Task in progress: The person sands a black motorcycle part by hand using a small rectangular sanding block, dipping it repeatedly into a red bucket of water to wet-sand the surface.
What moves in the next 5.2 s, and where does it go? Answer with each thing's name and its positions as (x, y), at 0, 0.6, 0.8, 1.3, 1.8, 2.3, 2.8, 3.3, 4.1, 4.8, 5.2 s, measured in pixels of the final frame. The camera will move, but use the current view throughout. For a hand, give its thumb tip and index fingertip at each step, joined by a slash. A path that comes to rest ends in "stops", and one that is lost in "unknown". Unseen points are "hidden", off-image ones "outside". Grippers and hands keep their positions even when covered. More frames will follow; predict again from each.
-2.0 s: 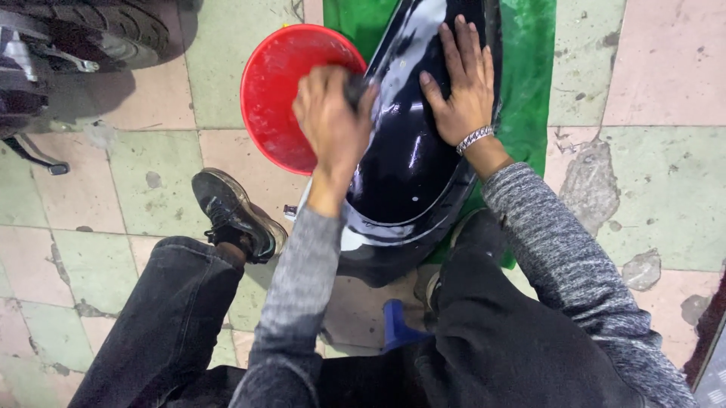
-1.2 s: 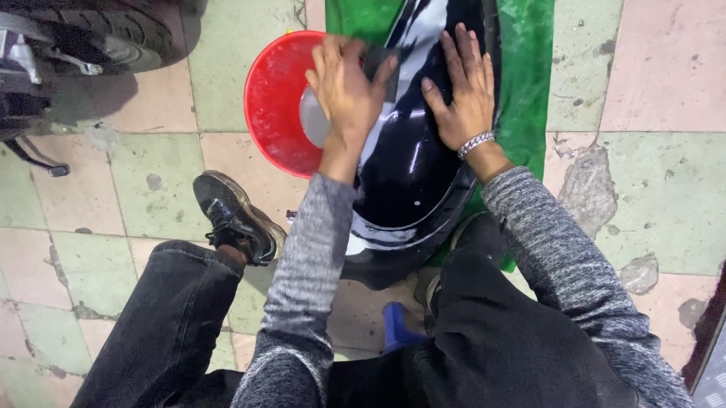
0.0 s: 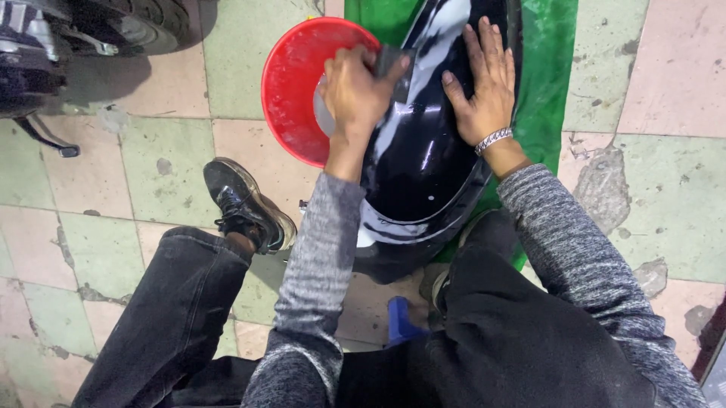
small dark rectangular sanding block: (392, 70) (396, 115) (403, 126) (433, 131) (420, 127) (411, 140) (405, 122) (396, 114) (392, 133) (387, 138) (383, 141)
black motorcycle side panel with grey patches: (422, 134) (421, 178) (417, 189) (415, 192) (400, 183) (400, 181) (398, 125) (394, 115) (392, 114) (396, 119) (396, 120)
left hand: (406, 63)/(373, 70) (408, 100)/(368, 102) (351, 137)/(319, 135) (290, 208)/(264, 185) (339, 202)/(331, 180) (303, 251)/(295, 226) (351, 200)/(342, 168) (353, 190)/(346, 161) stops
right hand: (443, 75)/(467, 27) (434, 101)/(441, 59) (389, 175)/(381, 137) (429, 168)/(423, 133) (422, 157)/(418, 137) (413, 172)/(411, 160) (410, 145)/(413, 146) (394, 148)/(391, 143) (396, 165)/(386, 154) (402, 89)/(397, 85) (401, 88)/(396, 84)

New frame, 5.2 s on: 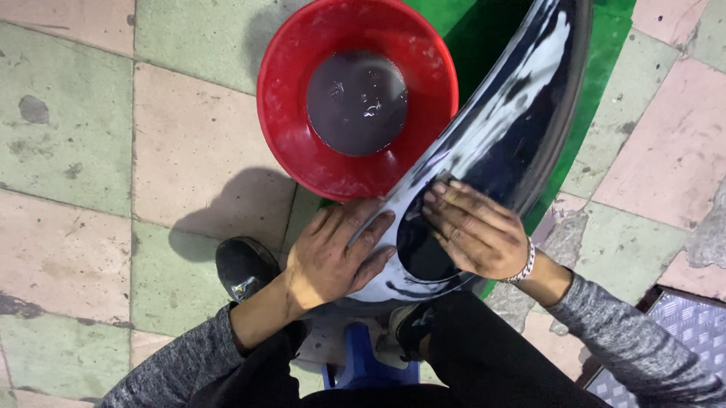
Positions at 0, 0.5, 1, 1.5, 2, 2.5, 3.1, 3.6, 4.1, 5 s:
small dark rectangular sanding block: (439, 193) hidden hidden hidden hidden hidden (494, 135) (528, 266) (418, 140) (368, 161)
black motorcycle side panel with grey patches: (474, 179) (476, 179) (475, 184) (475, 185) (477, 186) (482, 188) (475, 218) (441, 298) (463, 259) (500, 201)
left hand: (392, 250)/(395, 215) (395, 244)/(397, 200) (398, 236)/(398, 190) (402, 235)/(401, 190) (401, 237)/(399, 189) (403, 242)/(397, 193) (406, 249)/(402, 204) (398, 275)/(404, 227) (389, 274)/(401, 228) (427, 273)/(393, 213)
right hand: (485, 137)/(476, 128) (478, 158)/(469, 147) (455, 203)/(447, 198) (471, 174)/(478, 180) (480, 165)/(473, 155) (555, 81)/(544, 82) (491, 151)/(486, 140) (519, 259)/(512, 248) (412, 157)/(399, 148) (376, 154)/(346, 148)

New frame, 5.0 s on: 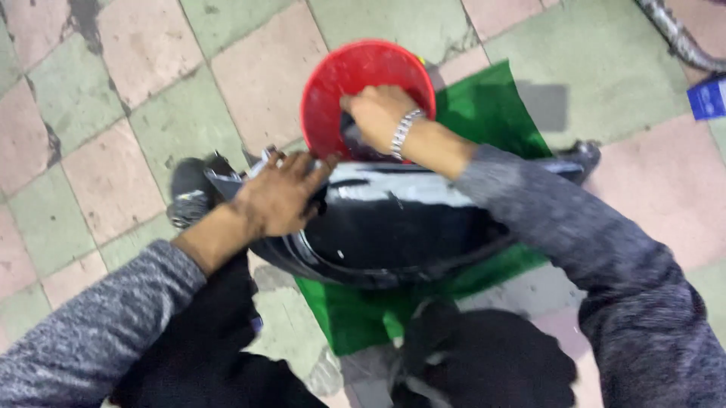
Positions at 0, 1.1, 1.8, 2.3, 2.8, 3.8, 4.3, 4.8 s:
small dark rectangular sanding block: (353, 130) (450, 200) (450, 191) (425, 192) hidden hidden (458, 182) (436, 187)
black motorcycle side panel with grey patches: (391, 218) (363, 229) (379, 205) (401, 196) (395, 197) (373, 204) (384, 196) (392, 191)
left hand: (316, 210)/(334, 158) (361, 227)/(371, 171) (371, 215)/(376, 165) (378, 212)/(382, 166) (379, 211)/(381, 165) (372, 215)/(373, 165) (375, 211)/(379, 162) (379, 208)/(380, 164)
right hand: (360, 130)/(350, 112) (438, 217)/(439, 198) (432, 202)/(444, 186) (411, 213)/(421, 192) (448, 198)/(459, 182) (463, 282)/(491, 251) (439, 195)/(440, 185) (427, 200)/(430, 186)

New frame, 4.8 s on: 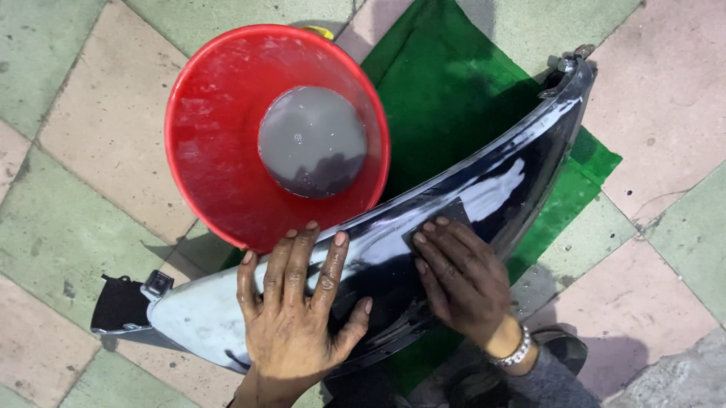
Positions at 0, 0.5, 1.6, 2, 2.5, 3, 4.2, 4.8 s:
small dark rectangular sanding block: (438, 227) hidden (488, 196) (448, 220) (466, 205) (487, 192) (483, 193) hidden
right hand: (433, 250)/(429, 231) (449, 233)/(450, 216) (471, 220)/(471, 207) (441, 243)/(437, 231) (450, 233)/(450, 234) (467, 213)/(459, 229) (465, 221)/(457, 220) (436, 239)/(415, 237)

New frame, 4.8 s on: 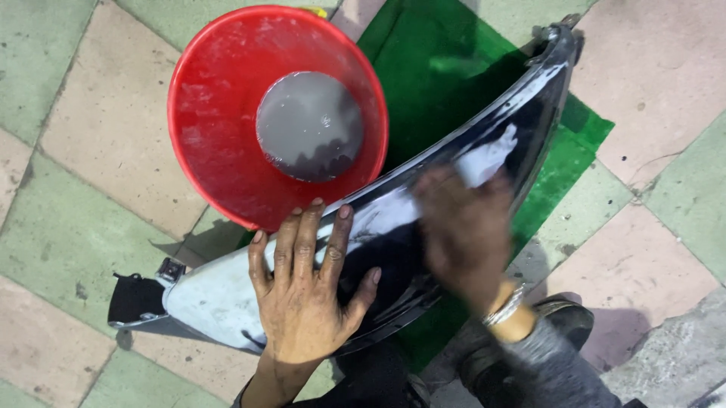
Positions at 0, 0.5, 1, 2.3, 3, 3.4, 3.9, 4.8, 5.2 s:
small dark rectangular sanding block: hidden hidden hidden (474, 161) (495, 143) (490, 155) (446, 184) (342, 254) (301, 126)
black motorcycle side panel with grey patches: (383, 233) (385, 230) (383, 233) (394, 235) (395, 235) (395, 239) (384, 239) (291, 344) outside
left hand: (377, 267)/(346, 208) (377, 265)/(346, 207) (375, 268)/(344, 208) (378, 266)/(346, 205) (379, 268)/(347, 208) (381, 269)/(346, 208) (379, 270)/(345, 207) (330, 319)/(272, 265) (151, 404)/(115, 372)
right hand: (437, 205)/(417, 205) (425, 206)/(422, 195) (431, 205)/(419, 192) (471, 179)/(467, 178) (490, 163)/(487, 166) (486, 166)/(480, 168) (432, 195)/(419, 186) (342, 262)/(339, 250) (282, 104)/(301, 113)

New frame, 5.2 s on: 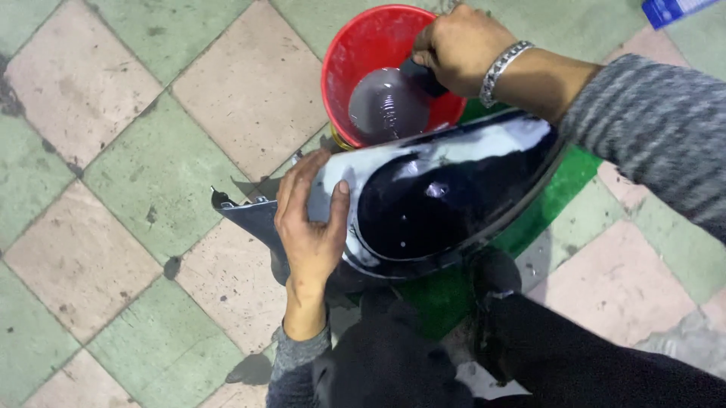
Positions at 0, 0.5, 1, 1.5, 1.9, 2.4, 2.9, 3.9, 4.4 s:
small dark rectangular sanding block: (424, 75) (407, 83) (390, 91) (495, 100) (553, 107) (487, 128) (536, 109) (582, 77) (555, 95)
black motorcycle side panel with grey patches: (408, 204) (405, 176) (416, 182) (444, 193) (464, 182) (467, 181) (488, 164) (500, 142) (497, 145)
left hand: (342, 182)/(328, 156) (339, 222)/(331, 203) (343, 233)/(334, 213) (388, 218)/(381, 192) (410, 198)/(406, 170) (448, 208)/(459, 155) (461, 198)/(458, 146) (478, 182)/(472, 137) (475, 185)/(469, 140)
right hand: (420, 56)/(425, 67) (385, 97)/(387, 97) (389, 107)/(375, 97) (485, 117)/(481, 104) (547, 108)/(547, 100) (480, 153)/(478, 131) (534, 131)/(524, 119) (579, 92)/(571, 81) (550, 116)/(553, 110)

